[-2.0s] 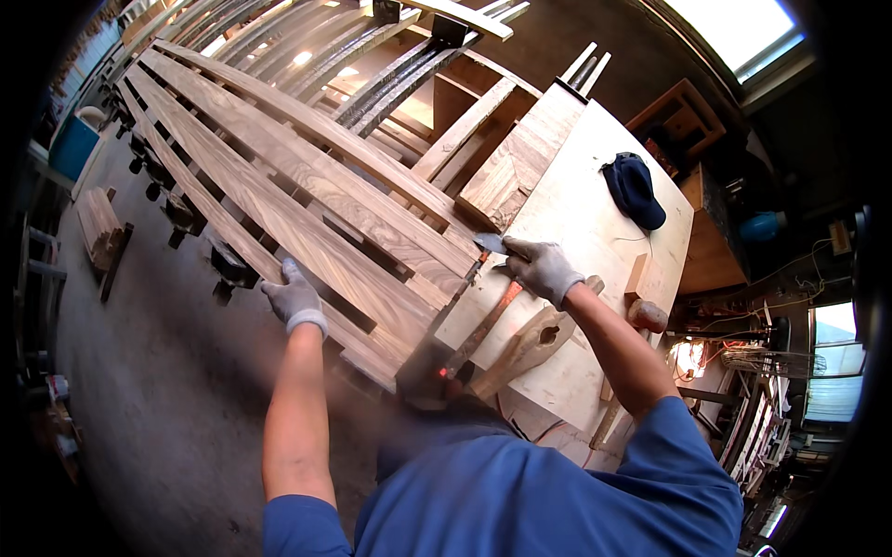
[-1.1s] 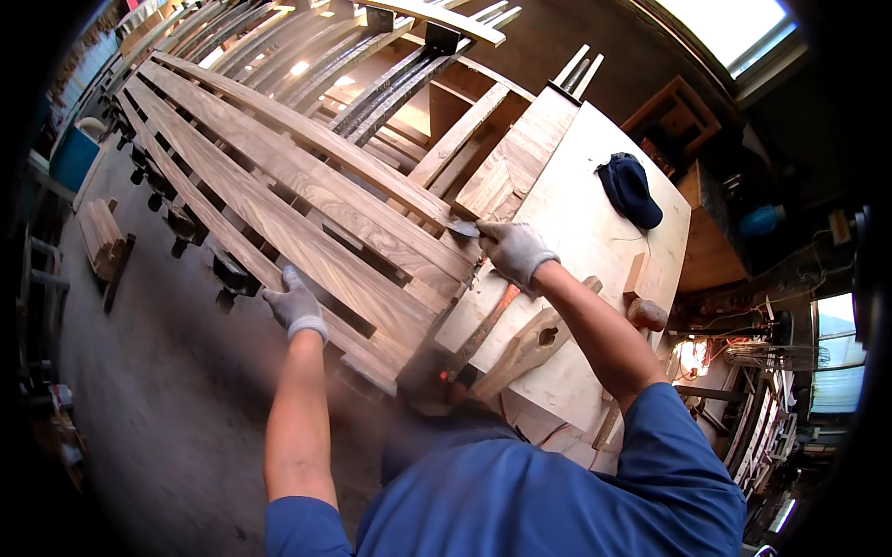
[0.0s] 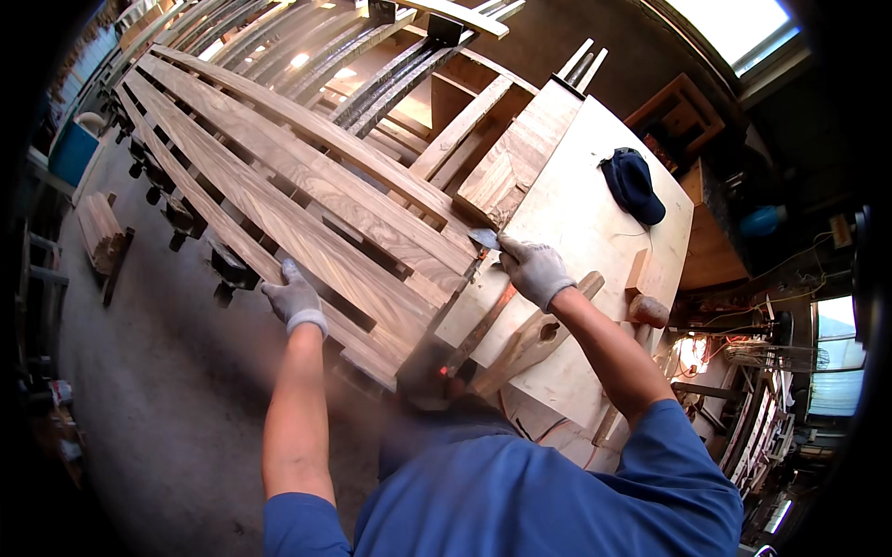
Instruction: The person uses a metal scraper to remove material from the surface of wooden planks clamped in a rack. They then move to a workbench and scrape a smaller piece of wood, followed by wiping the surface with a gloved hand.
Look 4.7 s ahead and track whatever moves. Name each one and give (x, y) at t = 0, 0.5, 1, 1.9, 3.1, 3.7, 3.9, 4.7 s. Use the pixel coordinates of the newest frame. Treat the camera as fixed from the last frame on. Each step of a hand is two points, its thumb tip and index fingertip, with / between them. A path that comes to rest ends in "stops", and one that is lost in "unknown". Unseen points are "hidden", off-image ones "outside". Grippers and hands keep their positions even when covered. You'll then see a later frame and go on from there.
metal scraper: (489, 241) (490, 255) (486, 258) (473, 246) (456, 303) (450, 326) (444, 321) (450, 328)
right hand: (502, 257)/(500, 241) (508, 272)/(502, 255) (504, 277)/(497, 259) (493, 267)/(485, 250) (482, 325)/(475, 308) (474, 351)/(463, 328) stops

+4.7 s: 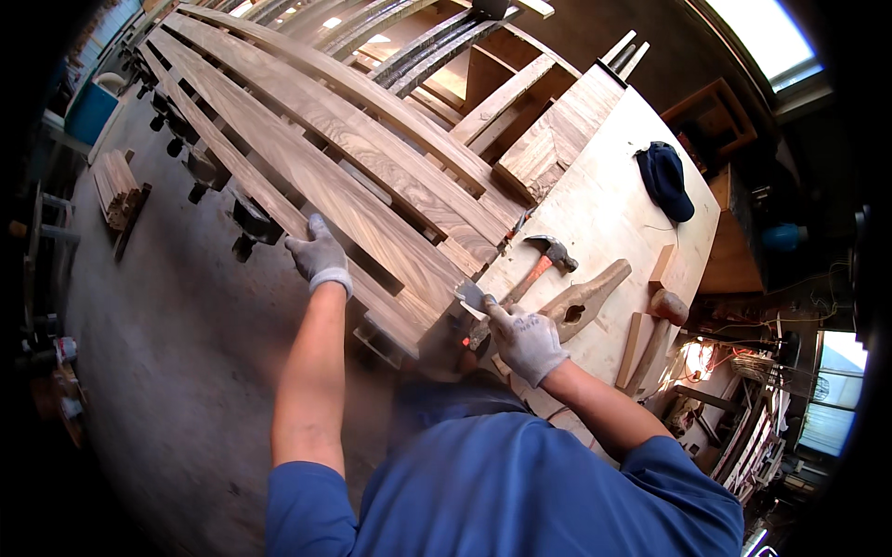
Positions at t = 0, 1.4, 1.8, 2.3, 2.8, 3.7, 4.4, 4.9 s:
metal scraper: (475, 298) (454, 313) (430, 291) (427, 283) (434, 292) (439, 346) (405, 315) (422, 258)
left hand: (314, 215)/(292, 236) (316, 212)/(297, 234) (316, 212)/(296, 235) (316, 211)/(295, 233) (315, 213)/(292, 235) (315, 212)/(295, 233) (316, 211)/(299, 233) (342, 220)/(312, 235)
right hand: (493, 321)/(486, 298) (481, 340)/(471, 313) (458, 321)/(450, 294) (450, 317)/(443, 286) (458, 321)/(451, 293) (465, 373)/(455, 344) (428, 348)/(420, 320) (440, 293)/(432, 259)

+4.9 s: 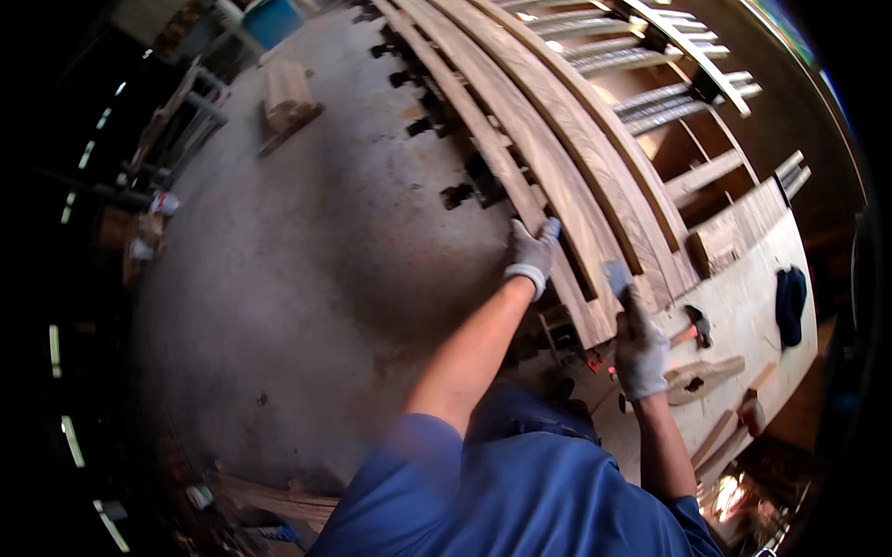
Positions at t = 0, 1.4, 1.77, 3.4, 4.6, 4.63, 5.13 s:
metal scraper: (619, 281) (356, 332) (316, 263) (308, 45) outside outside outside
left hand: (547, 221)/(508, 221) (333, 311)/(353, 314) (299, 252)/(312, 254) (289, 76)/(292, 76) (311, 13)/(312, 18) (312, 12)/(313, 17) outside
right hand: (619, 316)/(627, 285) (367, 339)/(368, 331) (326, 258)/(325, 256) (303, 44)/(309, 46) outside outside outside

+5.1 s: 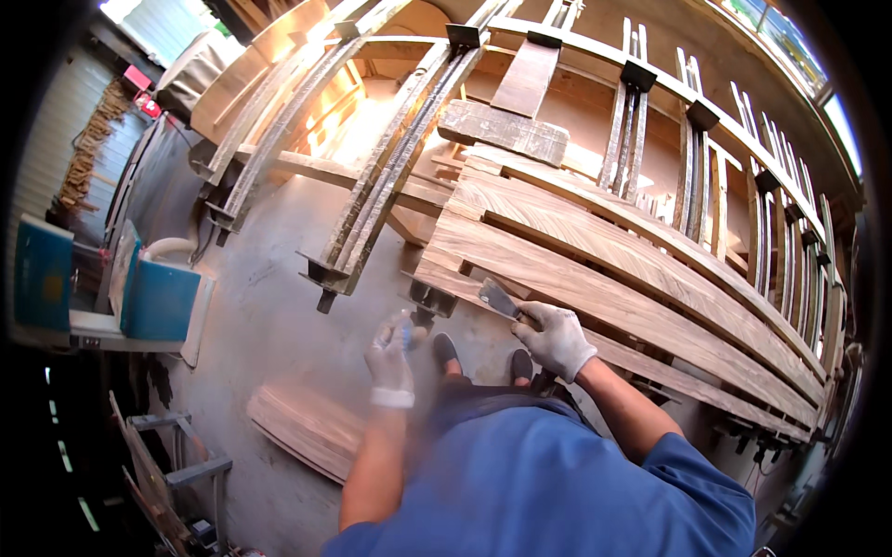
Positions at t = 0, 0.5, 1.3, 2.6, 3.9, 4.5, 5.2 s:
metal scraper: (502, 302) (479, 294) (460, 291) (490, 268) (435, 206) (435, 198) (419, 206)
left hand: (402, 320)/(407, 316) (403, 278)/(406, 272) (407, 295)/(417, 291) (415, 295)/(418, 289) (418, 290)/(420, 286) stops
right hand: (518, 328)/(521, 309) (497, 319)/(491, 294) (485, 312)/(472, 290) (515, 288)/(504, 268) (453, 221)/(450, 205) (431, 223)/(435, 224) (433, 212)/(434, 211)

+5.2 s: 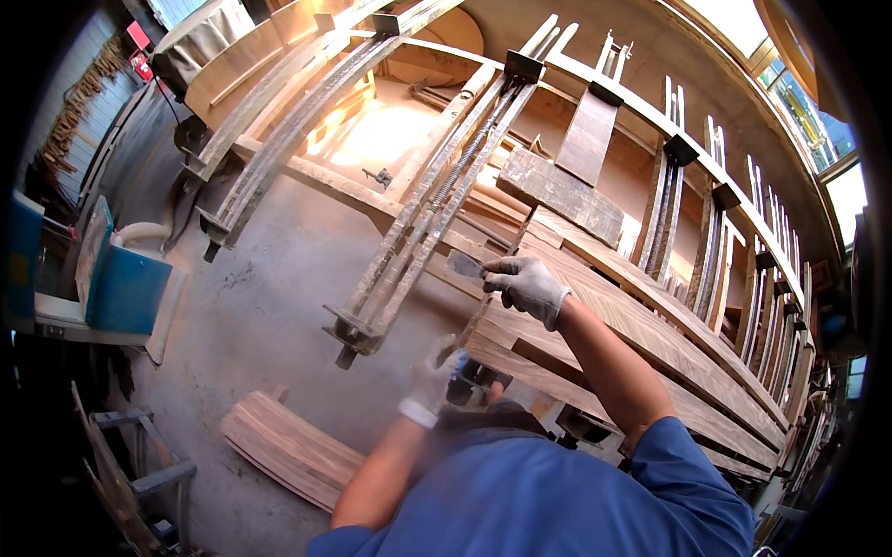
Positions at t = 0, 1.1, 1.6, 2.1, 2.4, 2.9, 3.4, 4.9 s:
metal scraper: (470, 267) (523, 339) (526, 320) (534, 336) (500, 316) (533, 337) (542, 329) (528, 312)
right hand: (489, 279)/(484, 274) (543, 357)/(538, 339) (545, 340)/(540, 321) (554, 354)/(546, 336) (521, 335)/(515, 317) (554, 356)/(548, 336) (560, 349)/(556, 330) (552, 330)/(542, 311)

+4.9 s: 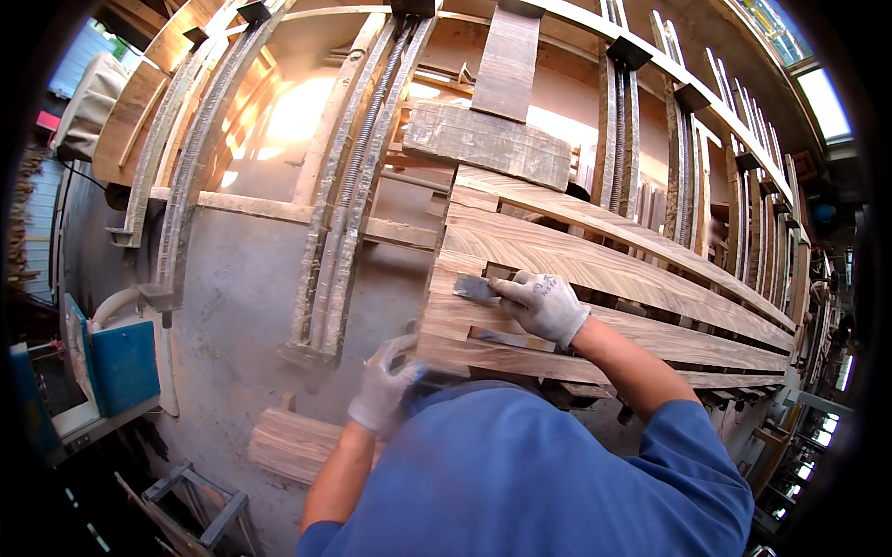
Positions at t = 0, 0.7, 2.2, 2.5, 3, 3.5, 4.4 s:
metal scraper: (478, 290) (496, 279) (482, 289) (441, 284) (479, 280) (436, 220) (379, 261)
right hand: (509, 303)/(493, 285) (521, 300)/(511, 280) (512, 304)/(499, 285) (476, 304)/(462, 285) (508, 301)/(497, 282) (464, 246)/(457, 223) (403, 272)/(399, 264)

